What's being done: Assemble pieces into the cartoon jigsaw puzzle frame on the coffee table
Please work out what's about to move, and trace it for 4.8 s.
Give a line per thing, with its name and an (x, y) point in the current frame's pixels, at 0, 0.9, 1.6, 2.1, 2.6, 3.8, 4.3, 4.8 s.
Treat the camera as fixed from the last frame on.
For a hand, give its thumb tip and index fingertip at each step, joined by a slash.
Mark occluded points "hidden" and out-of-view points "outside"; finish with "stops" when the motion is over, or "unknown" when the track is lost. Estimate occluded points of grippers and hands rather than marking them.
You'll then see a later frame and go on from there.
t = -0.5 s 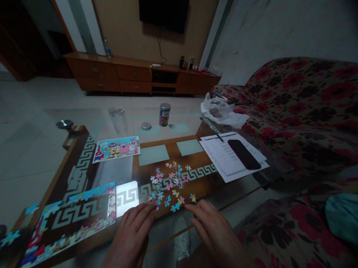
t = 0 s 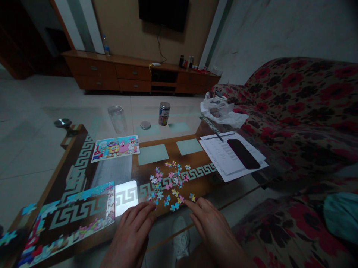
left hand: (142, 228)/(158, 219) (141, 227)/(157, 217) (139, 228)/(156, 219) (141, 227)/(158, 217) (141, 229)/(157, 221) (133, 237)/(154, 222) (138, 234)/(156, 224) (138, 237)/(156, 223)
right hand: (196, 215)/(182, 200) (197, 198)/(187, 187) (197, 187)/(186, 182) (176, 184)/(167, 180) (161, 189)/(152, 187) (160, 175)/(156, 175) (163, 179)/(158, 180) (167, 178)/(159, 175)

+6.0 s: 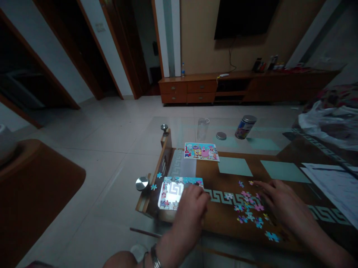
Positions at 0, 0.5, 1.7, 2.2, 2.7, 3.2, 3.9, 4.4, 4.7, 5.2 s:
light blue puzzle piece: (159, 175) (159, 175) (171, 164) (172, 166) (173, 170) (170, 177) (166, 181) stops
left hand: (198, 206)/(210, 202) (142, 184)/(146, 179) (149, 180)/(153, 178) (153, 181)/(157, 179) (157, 183)/(161, 181) (163, 179)/(165, 180) (160, 178)/(164, 178) (158, 181)/(162, 178) stops
right hand: (259, 191)/(251, 184) (166, 174)/(161, 175) (173, 167)/(169, 164) (174, 170)/(171, 166) (176, 168)/(171, 169) (171, 173)/(167, 172) (175, 170)/(174, 172) (170, 182)/(167, 179) (170, 181)/(167, 180) (171, 181)/(169, 178)

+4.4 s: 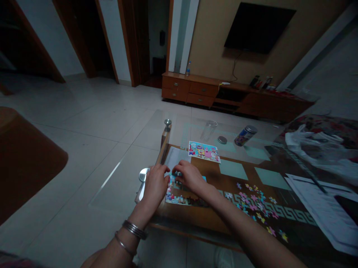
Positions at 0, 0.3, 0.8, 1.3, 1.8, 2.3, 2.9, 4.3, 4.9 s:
left hand: (165, 175)/(169, 173) (166, 175)/(169, 173) (167, 176)/(170, 174) (170, 175)/(173, 174) (171, 175)/(173, 177) (170, 175)/(173, 174) (170, 180)/(173, 177) (166, 176)/(170, 168) (171, 175)/(171, 169)
right hand: (177, 177)/(173, 174) (177, 176)/(174, 175) (177, 176)/(176, 173) (177, 178)/(177, 175) (176, 177)/(176, 175) (183, 171)/(181, 170) (179, 174)/(178, 173) (212, 176)/(207, 171) (211, 182)/(207, 175)

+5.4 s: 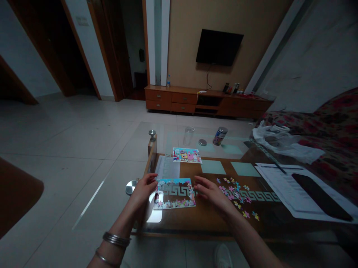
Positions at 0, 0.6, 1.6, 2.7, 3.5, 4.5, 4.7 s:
left hand: (158, 181)/(157, 175) (165, 193)/(167, 179) (146, 193)/(149, 187) (197, 200)/(187, 198) (200, 209)/(194, 204) (197, 205)/(191, 204) (195, 207)/(192, 204)
right hand: (197, 185)/(192, 177) (187, 193)/(183, 181) (192, 192)/(188, 183) (200, 202)/(193, 198) (198, 204)/(194, 202) (197, 204)/(192, 202) (198, 205)/(194, 205)

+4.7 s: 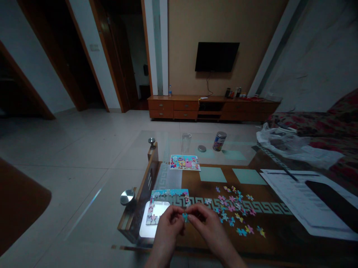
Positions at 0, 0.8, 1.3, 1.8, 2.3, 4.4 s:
light blue puzzle piece: (185, 217) (186, 216) (186, 216) (202, 217) hidden hidden
left hand: (186, 218)/(184, 214) (187, 215)/(182, 213) (188, 214)/(183, 213) (203, 237)/(198, 231) (197, 255)/(207, 253) unknown
right hand: (189, 216)/(186, 216) (191, 215)/(186, 214) (190, 216)/(186, 213) (204, 213)/(201, 214) (206, 212)/(199, 213) unknown

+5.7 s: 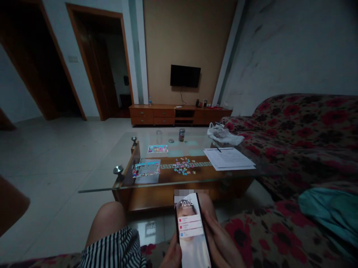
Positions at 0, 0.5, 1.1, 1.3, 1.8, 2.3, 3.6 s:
black smartphone: (191, 232) (185, 251) (184, 245) (182, 240) (182, 235) (183, 235) (192, 232)
right hand: (206, 211)/(196, 208) (203, 230)/(196, 222) (203, 229)/(193, 226) (199, 234)/(193, 222) (196, 239)/(193, 220) (195, 248)/(191, 221) (204, 234)/(195, 221)

